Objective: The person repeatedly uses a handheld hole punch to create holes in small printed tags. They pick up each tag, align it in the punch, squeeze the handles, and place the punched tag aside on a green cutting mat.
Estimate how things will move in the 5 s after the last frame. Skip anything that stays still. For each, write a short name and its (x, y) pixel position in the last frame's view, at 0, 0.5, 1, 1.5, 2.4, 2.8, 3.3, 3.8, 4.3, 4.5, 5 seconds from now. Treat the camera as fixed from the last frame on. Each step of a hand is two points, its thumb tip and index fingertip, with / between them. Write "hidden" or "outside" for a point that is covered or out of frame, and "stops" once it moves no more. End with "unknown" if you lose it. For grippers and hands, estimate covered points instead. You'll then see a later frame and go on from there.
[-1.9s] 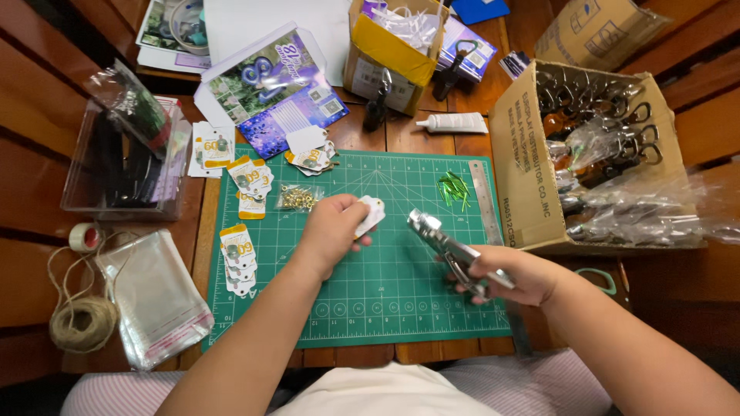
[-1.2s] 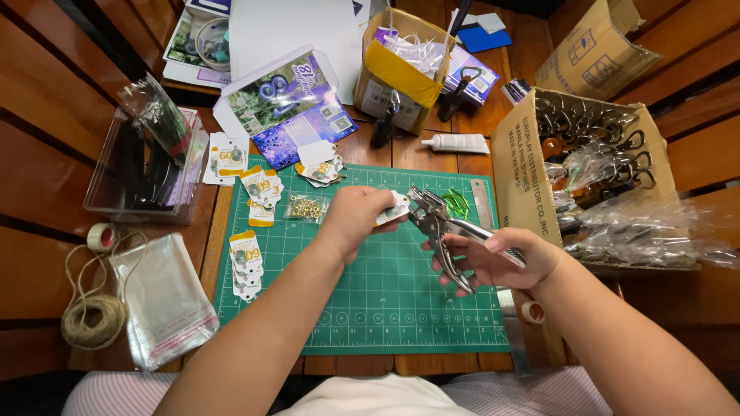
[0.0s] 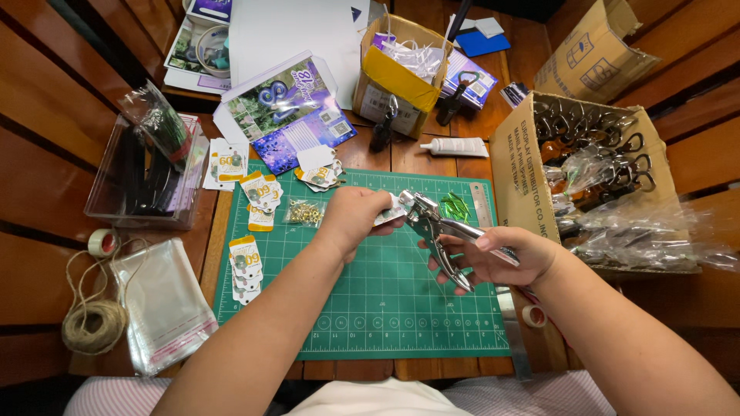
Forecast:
silver handheld hole punch: (430, 225) (429, 225) (429, 229) (424, 237) (401, 234) (402, 244) (408, 243) (405, 236) (414, 232) (421, 237) (411, 249)
white and yellow printed tag: (390, 209) (390, 209) (388, 211) (392, 201) hidden hidden (388, 201) (386, 192) (394, 188) (402, 190) (385, 207)
left hand: (393, 204)/(395, 211) (392, 203)/(395, 210) (391, 206)/(394, 211) (350, 166)/(379, 208) (419, 240)/(431, 252) (421, 282)/(432, 279) (445, 290)/(436, 284) (433, 271)/(425, 273) (431, 254)/(438, 263) (368, 191)/(418, 205) (386, 216)/(382, 199)
right hand: (486, 248)/(427, 249) (485, 246)/(427, 248) (476, 255)/(427, 255) (465, 283)/(419, 269) (415, 305)/(368, 274) (414, 309)/(375, 296) (417, 326)/(397, 326) (411, 314)/(391, 315) (420, 309)/(381, 292) (435, 313)/(394, 290) (442, 319)/(376, 296)

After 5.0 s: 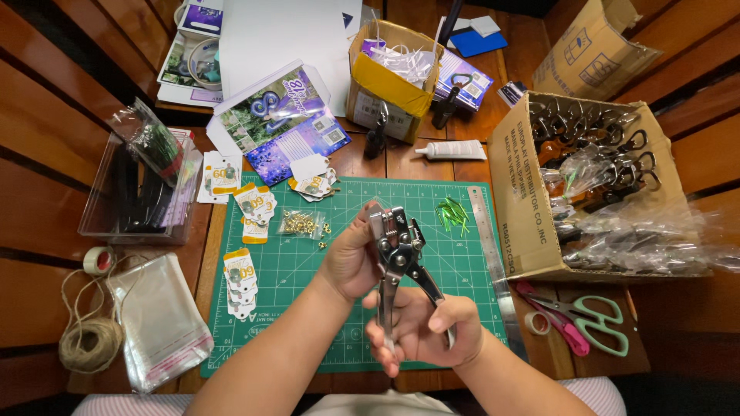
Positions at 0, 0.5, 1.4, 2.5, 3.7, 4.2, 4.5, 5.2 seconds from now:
silver handheld hole punch: (401, 258) (407, 266) (427, 278) (420, 275) (407, 279) stops
white and yellow printed tag: (377, 214) (376, 215) (358, 218) (346, 214) (324, 219) (244, 200) (244, 208) (250, 208)
left hand: (379, 222)/(375, 206) (381, 229)/(373, 187) (367, 221)/(364, 207) (365, 206)/(359, 194) (342, 216)/(337, 204) (256, 200)/(248, 194) (253, 209)/(243, 199) (293, 243)/(297, 239)
right hand: (436, 329)/(369, 305) (455, 297)/(361, 296) (476, 304)/(386, 311) (421, 299)/(423, 249) (382, 246)/(380, 230) (387, 255)/(386, 254) (390, 250)/(387, 249) (379, 247)/(385, 245)

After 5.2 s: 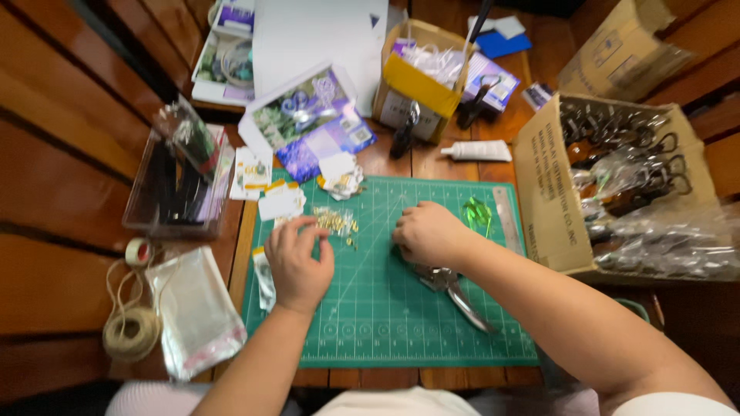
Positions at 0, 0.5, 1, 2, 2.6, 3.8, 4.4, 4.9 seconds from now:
silver handheld hole punch: (445, 277) (445, 277) (445, 277) (447, 273) (489, 201) (494, 162) stops
white and yellow printed tag: (262, 265) (262, 265) (262, 265) (263, 262) (390, 210) (433, 172) stops
left hand: (321, 241)/(325, 236) (321, 240)/(325, 240) (338, 245)/(342, 243) (274, 278)/(258, 261) (386, 196)/(385, 200) (433, 163)/(440, 161) (427, 162)/(427, 164) (426, 163)/(428, 164)
right hand: (403, 247)/(410, 245) (464, 38)/(448, 36) (427, 216)/(426, 201) (469, 329)/(459, 254) (518, 237)/(515, 174) (519, 191)/(534, 126) (523, 192)/(535, 132) (523, 194)/(535, 132)

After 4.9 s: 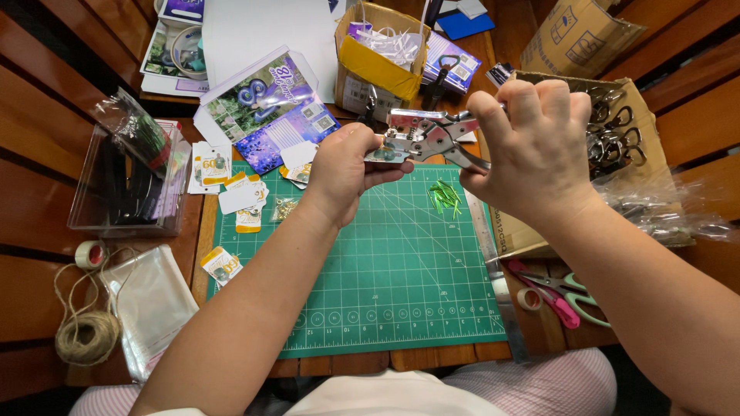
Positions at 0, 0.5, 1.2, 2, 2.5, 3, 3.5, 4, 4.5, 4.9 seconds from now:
silver handheld hole punch: (437, 139) (437, 139) (434, 139) (432, 150) (428, 195) (401, 250) stops
white and yellow printed tag: (385, 153) (383, 155) (380, 153) (387, 160) (341, 172) (292, 201) (296, 204) (291, 208) (358, 199) (381, 198)
left hand: (378, 142)/(379, 143) (377, 143)/(380, 143) (375, 143)/(379, 145) (377, 153)/(383, 153) (334, 169)/(335, 167) (292, 203)/(291, 186) (297, 206)/(295, 193) (301, 210)/(291, 195) (366, 203)/(364, 186) (387, 202)/(387, 185)
right hand: (477, 169)/(482, 105) (478, 170)/(480, 105) (475, 167)/(484, 111) (456, 165)/(479, 124) (436, 215)/(457, 186) (401, 281)/(421, 243) (331, 247)/(321, 239) (331, 234)/(328, 233) (377, 188)/(373, 185) (401, 189)/(403, 185)

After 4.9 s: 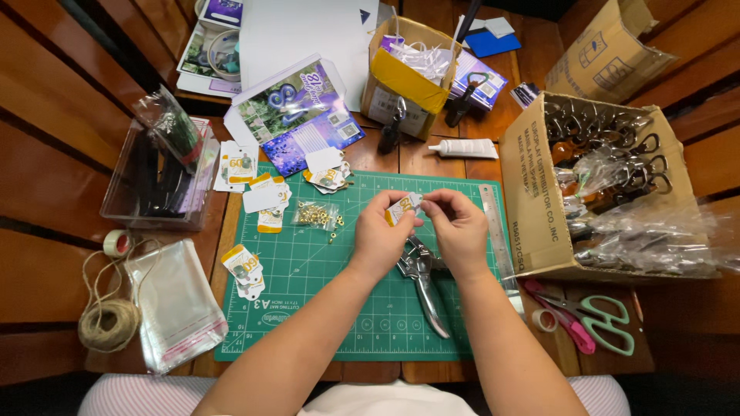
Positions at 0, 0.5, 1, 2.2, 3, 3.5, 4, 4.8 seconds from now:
silver handheld hole punch: (419, 265) (419, 265) (419, 265) (425, 264) (435, 246) (439, 242) (439, 236) (438, 234)
white and yellow printed tag: (404, 208) (406, 213) (410, 217) (368, 228) (388, 223) (400, 218) stops
left hand: (410, 213)/(410, 196) (417, 217)/(419, 201) (419, 221)/(422, 206) (373, 221)/(372, 226) (388, 215)/(386, 220) (402, 214)/(397, 220) stops
right hand: (425, 201)/(427, 197) (430, 205)/(430, 201) (431, 207)/(432, 204) (430, 326)/(445, 251) (489, 275)/(427, 267) (501, 272)/(438, 265) (500, 265)/(440, 264) (501, 264)/(439, 260)

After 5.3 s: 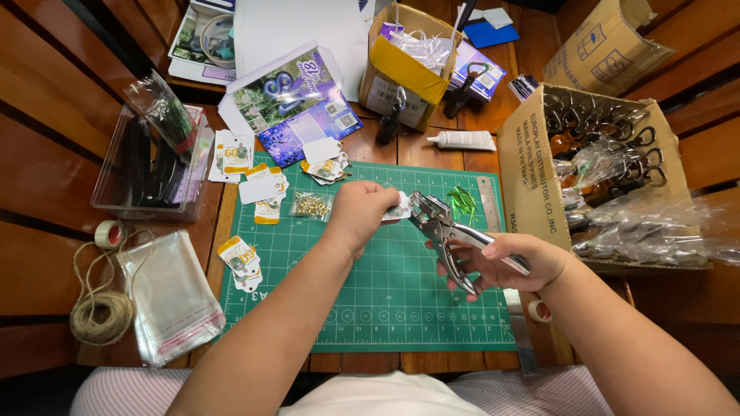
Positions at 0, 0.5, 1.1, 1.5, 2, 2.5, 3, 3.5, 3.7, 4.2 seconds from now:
silver handheld hole punch: (437, 228) (432, 232) (403, 240) (404, 236) (404, 241) (412, 237) (417, 227) (423, 251) (427, 246) (418, 252)
white and yellow printed tag: (397, 207) (392, 205) (391, 203) (391, 202) (391, 200) (399, 193) (399, 182) (409, 200) (410, 197) (405, 200)
left hand: (394, 202)/(390, 208) (393, 185)/(390, 194) (423, 244)/(432, 258) (429, 245)/(431, 264) (424, 277)/(433, 274) (446, 272)/(436, 271) (452, 264)/(443, 265) (430, 225)/(458, 266) (388, 186)/(436, 214) (406, 184)/(419, 201)
right hand: (491, 256)/(435, 251) (476, 270)/(429, 267) (427, 293)/(384, 272) (416, 302)/(377, 278) (418, 303)/(381, 295) (415, 310)/(391, 301) (428, 303)/(416, 319) (433, 327)/(398, 305) (440, 319)/(401, 292) (437, 326)/(394, 300)

